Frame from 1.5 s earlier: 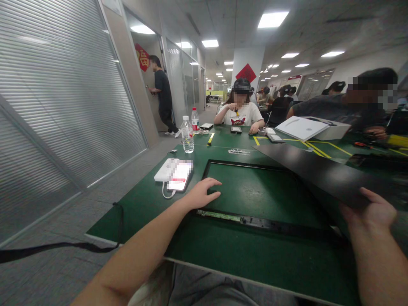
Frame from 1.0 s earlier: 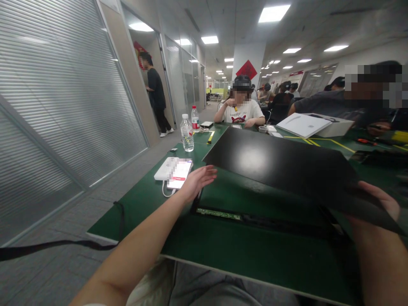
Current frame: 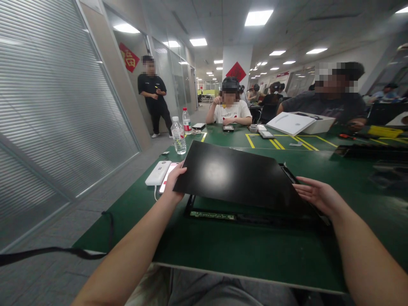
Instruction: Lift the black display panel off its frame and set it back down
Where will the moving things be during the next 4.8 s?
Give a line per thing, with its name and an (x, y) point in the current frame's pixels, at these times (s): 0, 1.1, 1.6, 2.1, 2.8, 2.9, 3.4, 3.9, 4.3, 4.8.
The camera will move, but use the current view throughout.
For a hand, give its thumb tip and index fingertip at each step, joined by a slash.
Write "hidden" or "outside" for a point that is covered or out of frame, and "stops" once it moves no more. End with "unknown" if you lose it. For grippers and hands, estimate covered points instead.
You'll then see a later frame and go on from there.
black display panel: (237, 175) (247, 179) (248, 180) (249, 182) (248, 183) (249, 182) (249, 181) (248, 184) stops
left hand: (189, 169)/(192, 158) (199, 174)/(201, 163) (200, 174)/(203, 163) (202, 175)/(204, 165) (203, 175)/(204, 167) (203, 175)/(204, 167) (201, 174)/(198, 170) stops

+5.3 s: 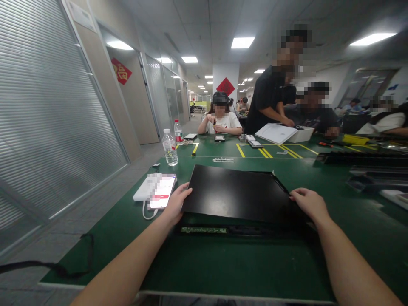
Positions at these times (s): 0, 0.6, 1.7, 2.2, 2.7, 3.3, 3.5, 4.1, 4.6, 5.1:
left hand: (195, 189)/(193, 183) (194, 187)/(192, 182) (193, 190)/(192, 182) (194, 190)/(193, 182) (193, 195)/(195, 188) (193, 199)/(194, 192) (194, 200)/(194, 193) (198, 204)/(196, 193) (202, 223)/(210, 213) (197, 226)/(212, 205)

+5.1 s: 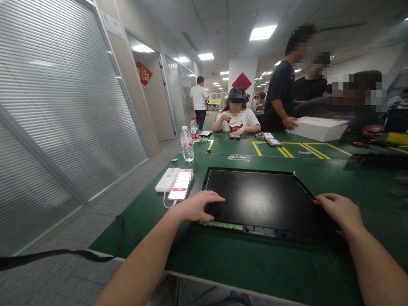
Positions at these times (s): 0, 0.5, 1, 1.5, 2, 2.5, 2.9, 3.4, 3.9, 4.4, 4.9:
left hand: (212, 220)/(227, 201) (212, 221)/(226, 198) (212, 220)/(225, 203) (213, 220)/(225, 209) (212, 220)/(224, 209) (204, 194)/(207, 190) (201, 195)/(208, 191) (201, 195)/(207, 190) (201, 195)/(203, 196) (203, 191)/(210, 187) (206, 185)/(204, 177)

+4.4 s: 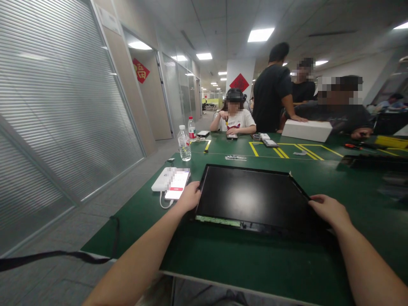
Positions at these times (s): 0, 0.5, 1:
left hand: (199, 191)/(206, 187) (203, 185)/(201, 177) (207, 187)/(201, 177)

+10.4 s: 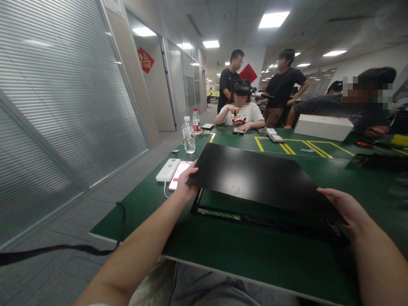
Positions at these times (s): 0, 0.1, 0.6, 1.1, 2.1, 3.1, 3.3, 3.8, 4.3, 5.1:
black display panel: (260, 177) (255, 177) (249, 177) (256, 182) (255, 183) (256, 185) (257, 185) (259, 185) (259, 185) (258, 192)
left hand: (198, 169)/(203, 154) (198, 169)/(202, 154) (200, 172)/(204, 154) (208, 177)/(211, 161) (207, 177)/(211, 162) (209, 179)/(213, 166) (209, 180)/(214, 167) (211, 177)/(212, 167) (210, 176)/(211, 168) (210, 187)/(209, 181)
right hand: (314, 194)/(309, 189) (314, 195)/(306, 188) (317, 188)/(308, 185) (321, 188)/(319, 187) (322, 187)/(318, 188) (318, 188)/(317, 193) (317, 189)/(317, 194) (314, 192)/(316, 197) (316, 194)/(317, 199) (317, 194)/(317, 199)

